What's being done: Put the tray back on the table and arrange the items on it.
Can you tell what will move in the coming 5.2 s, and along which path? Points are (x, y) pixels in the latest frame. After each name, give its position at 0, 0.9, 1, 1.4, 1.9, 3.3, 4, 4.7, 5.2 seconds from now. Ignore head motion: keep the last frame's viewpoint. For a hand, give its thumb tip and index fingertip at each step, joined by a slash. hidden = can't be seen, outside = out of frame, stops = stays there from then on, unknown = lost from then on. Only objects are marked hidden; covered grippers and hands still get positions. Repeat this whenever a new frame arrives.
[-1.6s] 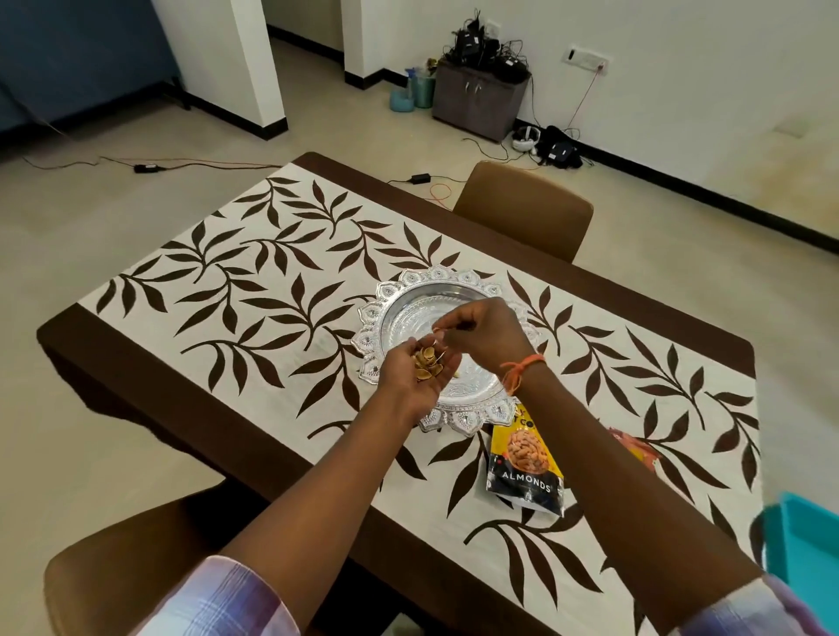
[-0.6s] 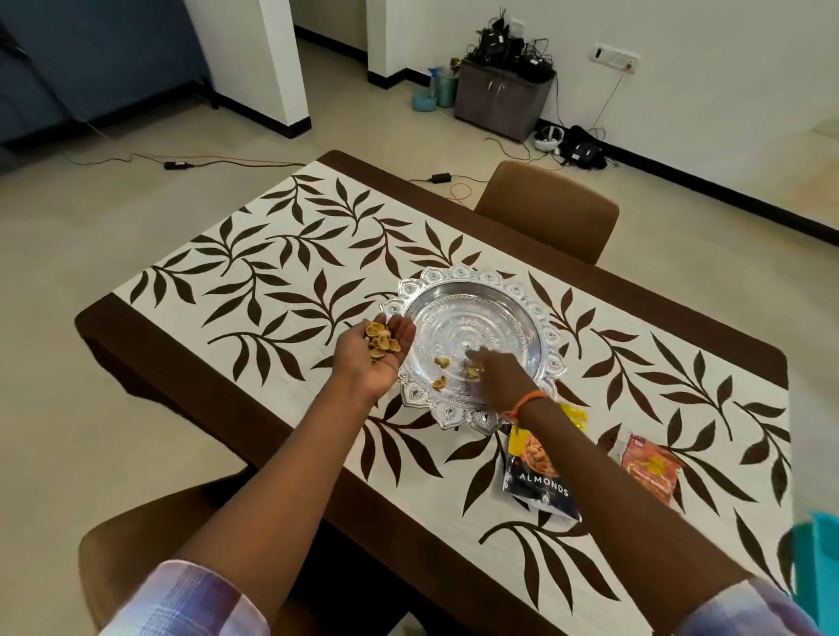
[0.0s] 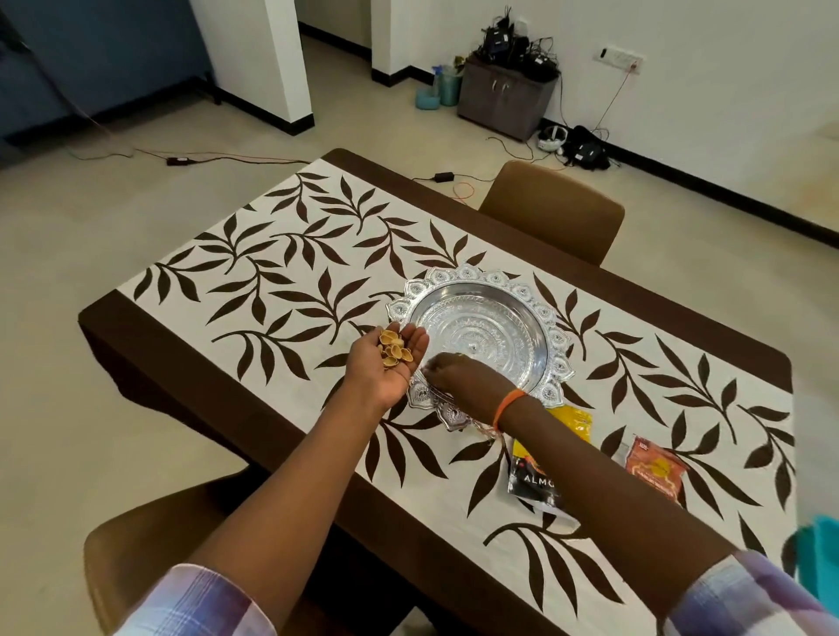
handful of nut shells: (393, 348) (428, 357) (433, 361) (450, 357) (393, 348) (405, 356) (477, 380) outside outside
left hand: (387, 329)/(405, 326) (417, 336)/(438, 336) (422, 339)/(444, 339) (452, 339)/(472, 334) (385, 328)/(404, 325) (399, 334)/(415, 332) (470, 358)/(496, 354) (691, 535)/(720, 564) unknown
right hand: (436, 378)/(426, 366) (489, 376)/(482, 369) (484, 360)/(482, 349) (462, 345)/(440, 338) (495, 388)/(481, 371) (460, 388)/(455, 384) (484, 367)/(474, 356) (713, 537)/(674, 542) unknown

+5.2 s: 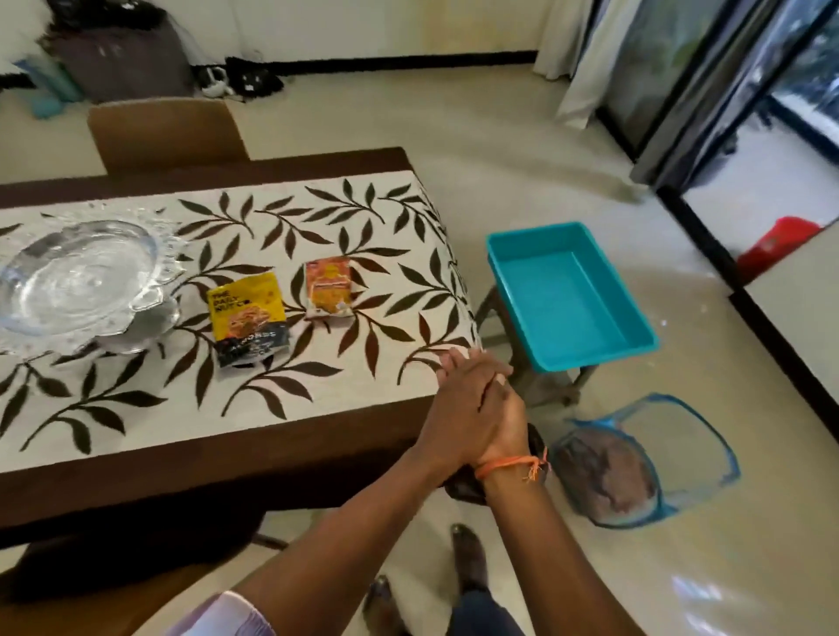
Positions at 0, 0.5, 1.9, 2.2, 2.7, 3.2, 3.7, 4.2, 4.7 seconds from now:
handful of nut shells: (430, 387) (555, 432) (523, 405) hidden hidden hidden hidden hidden hidden
red-orange snack packet: (328, 287) (328, 287) (328, 287) (328, 287) (335, 286) (314, 228) (77, 233) (18, 261) (18, 259)

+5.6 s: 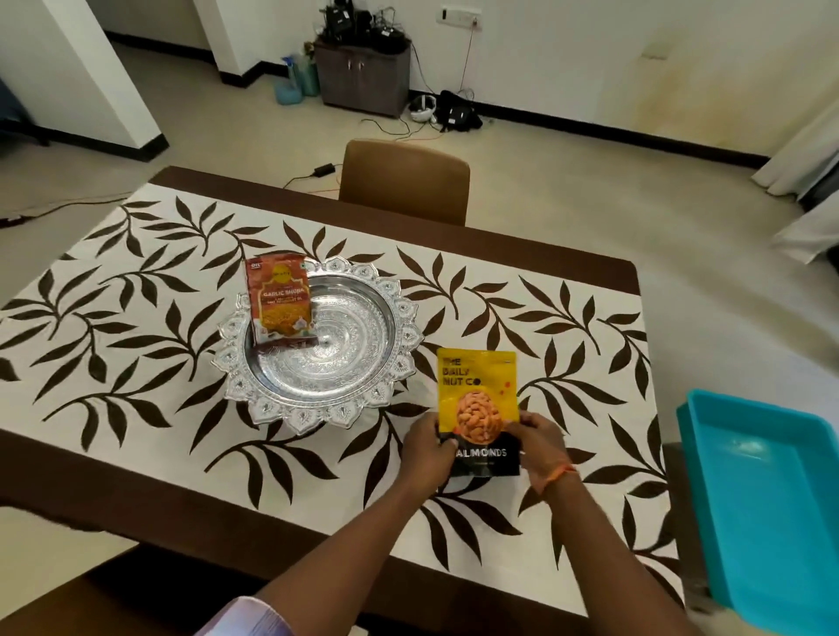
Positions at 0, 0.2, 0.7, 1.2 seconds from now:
yellow and black almond packet: (478, 412) (512, 370) (363, 295) (377, 303)
left hand: (452, 443)/(452, 424) (480, 395)/(481, 376) (318, 309)/(326, 284) (348, 310)/(340, 305)
right hand: (503, 429)/(500, 421) (534, 386)/(531, 382) (384, 323)/(396, 325) (396, 319)/(408, 317)

